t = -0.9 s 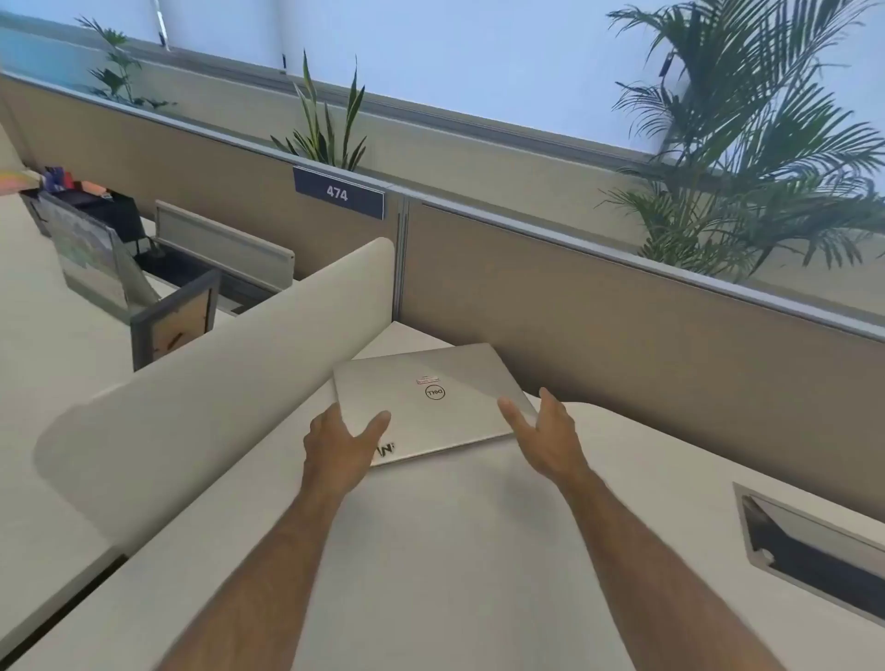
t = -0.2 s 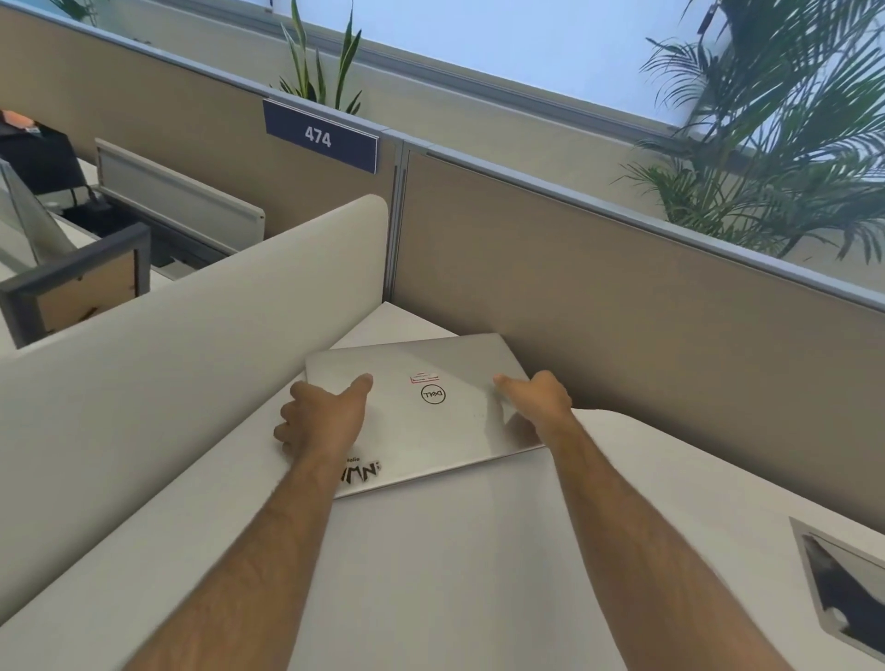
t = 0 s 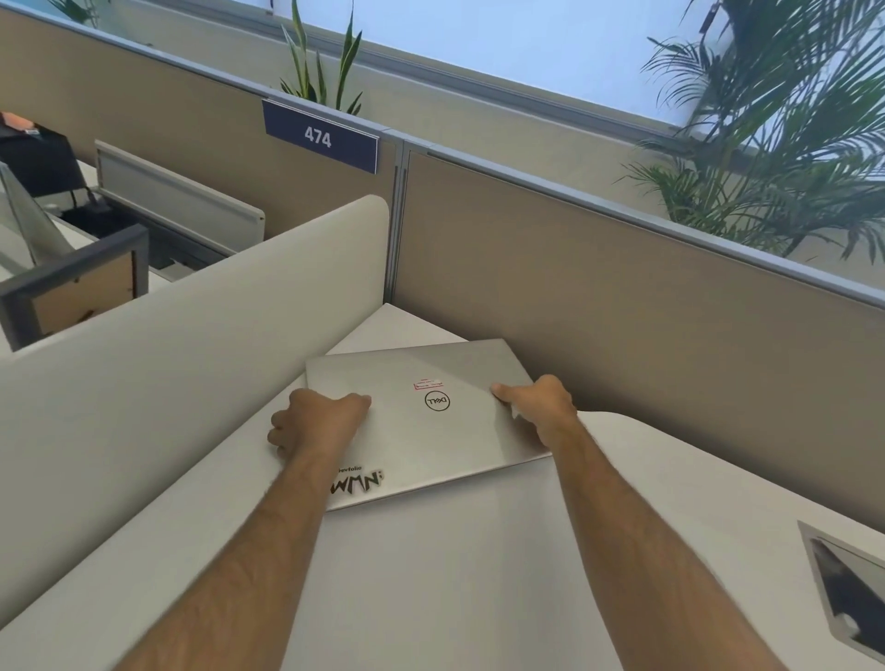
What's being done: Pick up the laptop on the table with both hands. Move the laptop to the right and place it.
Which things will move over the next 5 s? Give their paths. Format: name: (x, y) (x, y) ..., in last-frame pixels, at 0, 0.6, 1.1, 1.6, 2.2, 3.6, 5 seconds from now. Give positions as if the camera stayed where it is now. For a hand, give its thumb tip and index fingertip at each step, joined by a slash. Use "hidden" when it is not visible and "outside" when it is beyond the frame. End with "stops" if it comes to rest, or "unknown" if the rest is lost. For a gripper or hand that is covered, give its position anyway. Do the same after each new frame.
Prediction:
silver Dell laptop: (430, 414) (445, 438) (497, 526) outside outside outside outside
left hand: (361, 398)/(316, 407) (378, 431)/(335, 430) (407, 506)/(362, 501) (501, 666)/(446, 640) outside outside outside
right hand: (490, 385)/(517, 404) (517, 406)/(549, 422) (587, 488)/(626, 507) (741, 637)/(810, 665) outside outside outside

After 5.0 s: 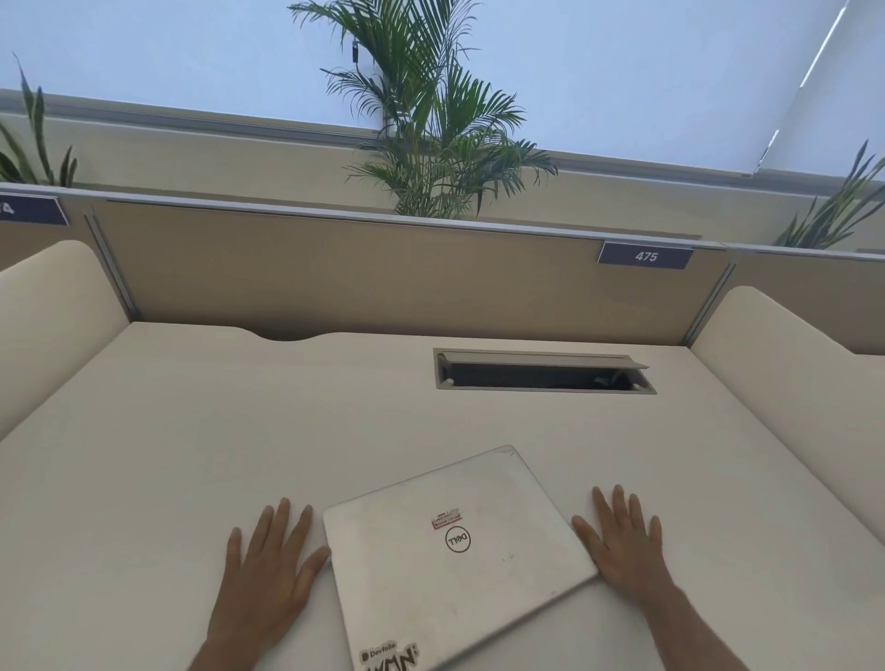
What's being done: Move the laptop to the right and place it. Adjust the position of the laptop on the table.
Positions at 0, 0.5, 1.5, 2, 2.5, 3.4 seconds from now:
silver Dell laptop: (451, 553) (451, 553) (447, 552) (426, 543) (421, 537) (417, 463)
left hand: (318, 548)/(302, 509) (325, 546)/(312, 521) (370, 540)/(341, 552) (336, 524)/(333, 525) (337, 512)/(329, 513) (350, 439)/(342, 446)
right hand: (577, 517)/(598, 487) (571, 509)/(591, 494) (517, 515)/(537, 505) (508, 530)/(529, 524) (504, 531)/(527, 525) (486, 460)/(503, 458)

